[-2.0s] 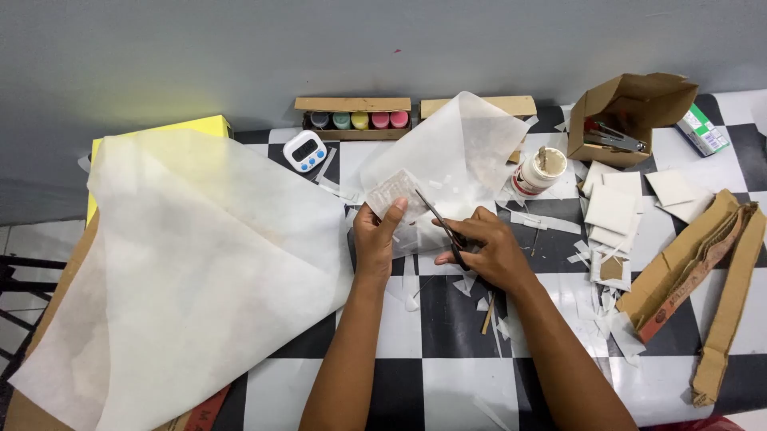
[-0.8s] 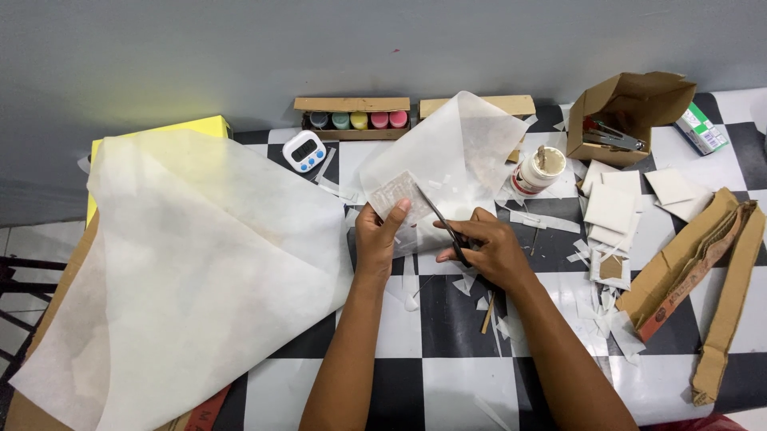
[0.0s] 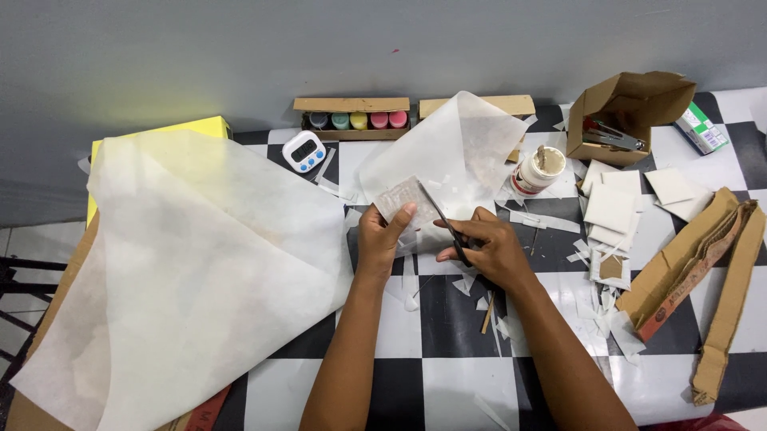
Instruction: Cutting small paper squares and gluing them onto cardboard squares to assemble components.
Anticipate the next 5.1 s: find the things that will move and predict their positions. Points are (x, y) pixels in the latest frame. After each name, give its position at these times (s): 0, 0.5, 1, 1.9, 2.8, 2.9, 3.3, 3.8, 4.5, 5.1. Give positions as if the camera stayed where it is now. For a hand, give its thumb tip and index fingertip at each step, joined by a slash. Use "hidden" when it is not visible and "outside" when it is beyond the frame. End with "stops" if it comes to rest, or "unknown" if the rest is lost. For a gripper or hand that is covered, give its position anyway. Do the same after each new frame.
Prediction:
black-handled scissors: (448, 224) (449, 224) (455, 219) (482, 207) (443, 225) (443, 225) (444, 225) (445, 225) stops
paper-covered cardboard square: (404, 204) (408, 206) (419, 209) (436, 213) (391, 196) (392, 197) (392, 197) (395, 197) (402, 201) (410, 204)
left hand: (414, 203)/(405, 206) (418, 204)/(411, 201) (431, 208)/(422, 211) (450, 221)/(439, 220) (405, 199)/(398, 193) (406, 200)/(399, 192) (405, 200)/(398, 193) (408, 199)/(401, 196) (413, 204)/(407, 203) (423, 202)/(420, 201)
right hand: (438, 258)/(438, 221) (438, 253)/(439, 220) (443, 247)/(447, 219) (451, 232)/(461, 205) (433, 258)/(440, 221) (433, 259)/(440, 222) (437, 254)/(445, 221) (434, 257)/(440, 221) (436, 258)/(440, 219) (439, 253)/(442, 217)

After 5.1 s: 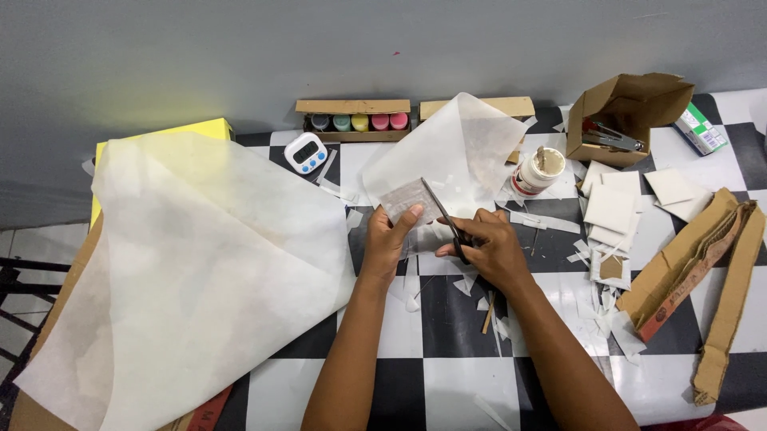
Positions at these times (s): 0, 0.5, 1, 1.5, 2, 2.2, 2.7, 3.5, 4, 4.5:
black-handled scissors: (449, 221) (452, 221) (454, 217) (485, 202) (489, 206) (476, 210) (443, 227) stops
paper-covered cardboard square: (410, 205) (415, 207) (423, 212) (436, 221) (437, 213) (422, 208) (387, 196) (390, 198) (393, 198) (401, 202)
left hand: (423, 203)/(420, 201) (429, 209)/(426, 206) (434, 213)/(431, 209) (444, 229)/(437, 223) (456, 228)/(448, 225) (440, 216)/(436, 217) (407, 202)/(406, 208) (411, 203)/(406, 212) (414, 207)/(409, 218) (423, 207)/(417, 224)
right hand: (439, 253)/(442, 217) (440, 253)/(446, 222) (439, 248)/(447, 222) (452, 231)/(464, 202) (458, 228)/(468, 204) (450, 237)/(458, 208) (432, 264)/(438, 225) (435, 258)/(444, 223) stops

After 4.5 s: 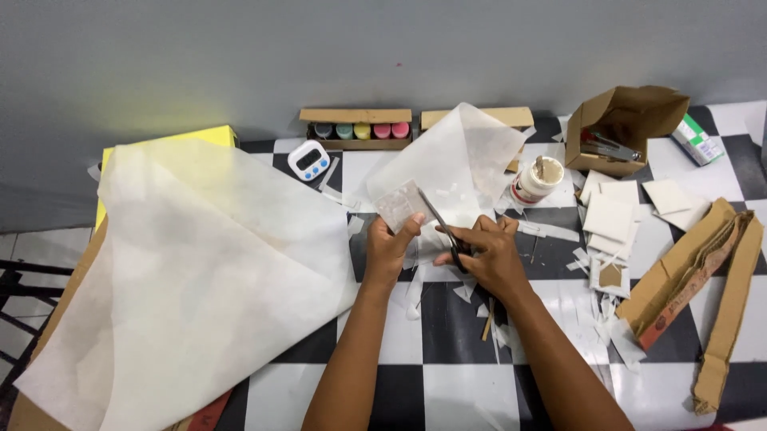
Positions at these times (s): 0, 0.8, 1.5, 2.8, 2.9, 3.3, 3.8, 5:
black-handled scissors: (445, 230) (449, 231) (450, 227) (491, 218) (483, 221) (444, 234) stops
paper-covered cardboard square: (401, 207) (411, 212) (418, 212) (436, 220) (427, 218) (394, 206) (397, 206) (409, 209)
left hand: (423, 212)/(417, 229) (430, 222)/(424, 230) (435, 223)/(429, 233) (451, 226)/(442, 226) (442, 222)/(435, 221) (413, 211)/(408, 217) (416, 210)/(412, 220) (423, 215)/(419, 226)
right hand: (436, 261)/(447, 229) (437, 266)/(445, 226) (437, 258)/(448, 229) (454, 238)/(466, 219) (445, 244)/(455, 220) (433, 267)/(442, 234) (432, 262)/(443, 232) (432, 259)/(440, 228)

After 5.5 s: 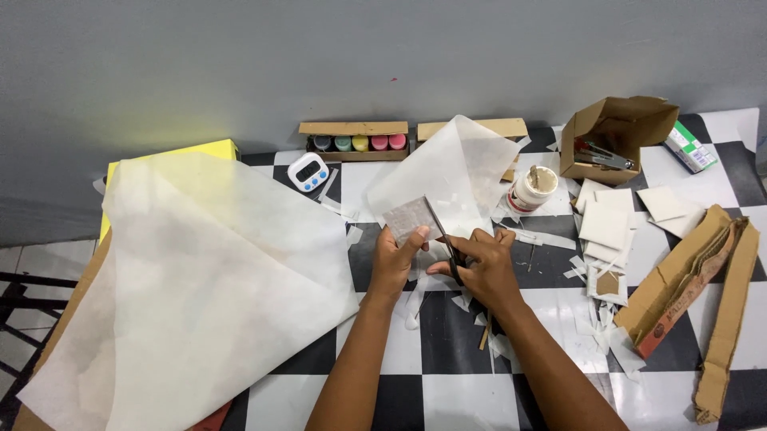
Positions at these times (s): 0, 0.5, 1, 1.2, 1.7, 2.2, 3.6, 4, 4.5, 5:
black-handled scissors: (446, 239) (462, 232) (464, 225) (463, 225) (439, 254) (435, 262) (439, 280) stops
paper-covered cardboard square: (411, 221) (418, 225) (407, 216) (401, 214) (406, 207) (418, 199) (453, 229) (442, 243) (449, 234) (453, 242)
left hand: (428, 227)/(423, 237) (434, 231)/(425, 238) (416, 222)/(412, 223) (406, 220)/(400, 215) (398, 218)/(395, 220) (400, 216)/(413, 232) (427, 227)/(431, 240) (440, 240)/(429, 250) (454, 247)/(426, 258) (448, 244)/(424, 254)
right hand: (431, 268)/(441, 240) (439, 258)/(449, 233) (447, 251)/(468, 230) (448, 246)/(469, 237) (452, 277)/(446, 244) (454, 283)/(438, 255) (462, 241)/(464, 249) (453, 248)/(462, 262) (459, 242)/(461, 250) (463, 239)/(464, 243)

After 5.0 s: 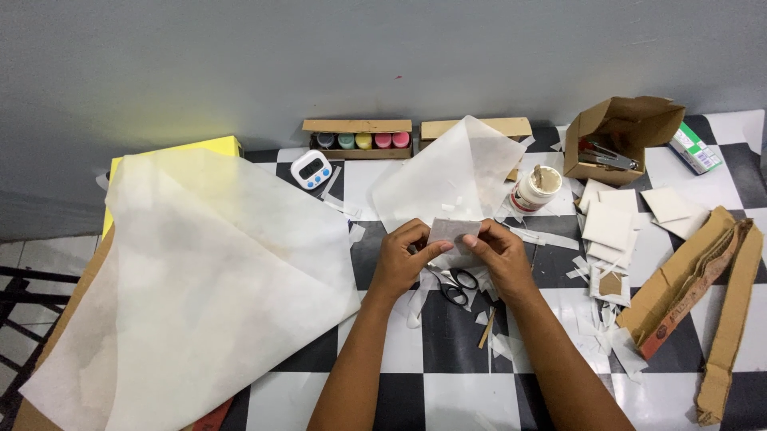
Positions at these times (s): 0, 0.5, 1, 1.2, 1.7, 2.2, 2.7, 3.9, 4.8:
left hand: (451, 242)/(427, 252) (450, 237)/(439, 247) (441, 231)/(436, 245) (440, 230)/(436, 246) (448, 238)/(445, 238) (450, 241)/(447, 237) (437, 227)/(436, 225) (440, 227)/(437, 238) (440, 238)/(443, 239)
right hand: (466, 238)/(467, 242) (469, 236)/(471, 243) (460, 242)/(463, 246) (460, 243)/(463, 246) (457, 242)/(461, 247) (452, 249)/(456, 252) (456, 238)/(456, 235) (469, 232)/(475, 234) (473, 231)/(478, 233)

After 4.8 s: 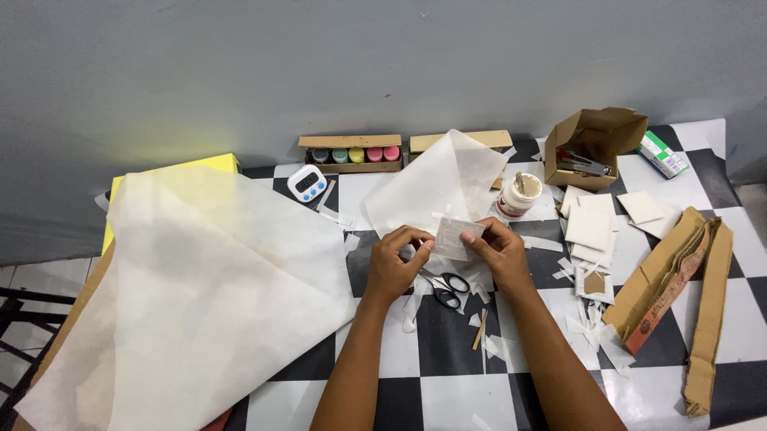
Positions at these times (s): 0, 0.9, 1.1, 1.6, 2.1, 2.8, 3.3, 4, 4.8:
paper-covered cardboard square: (457, 238) (461, 235) (472, 235) (505, 252) (501, 272) (525, 291) (566, 354) (547, 329) (570, 278)
smaller translucent white paper sheet: (437, 194) (437, 194) (437, 194) (437, 192) (444, 197) (467, 250) (475, 297) (461, 251) (466, 227)
left hand: (432, 241)/(435, 242) (381, 229)/(387, 239) (376, 227)/(383, 242) (389, 222)/(386, 210) (392, 219)/(377, 195) (472, 307)/(418, 253) (407, 261)/(399, 249) (368, 206)/(366, 183) (360, 282)/(360, 271)
right hand: (462, 235)/(468, 237) (468, 234)/(473, 235) (481, 233)/(482, 236) (505, 264)/(516, 258) (497, 279)/(502, 275) (530, 299)/(517, 281) (572, 358)/(548, 342) (550, 333)/(541, 328) (571, 288)/(576, 271)

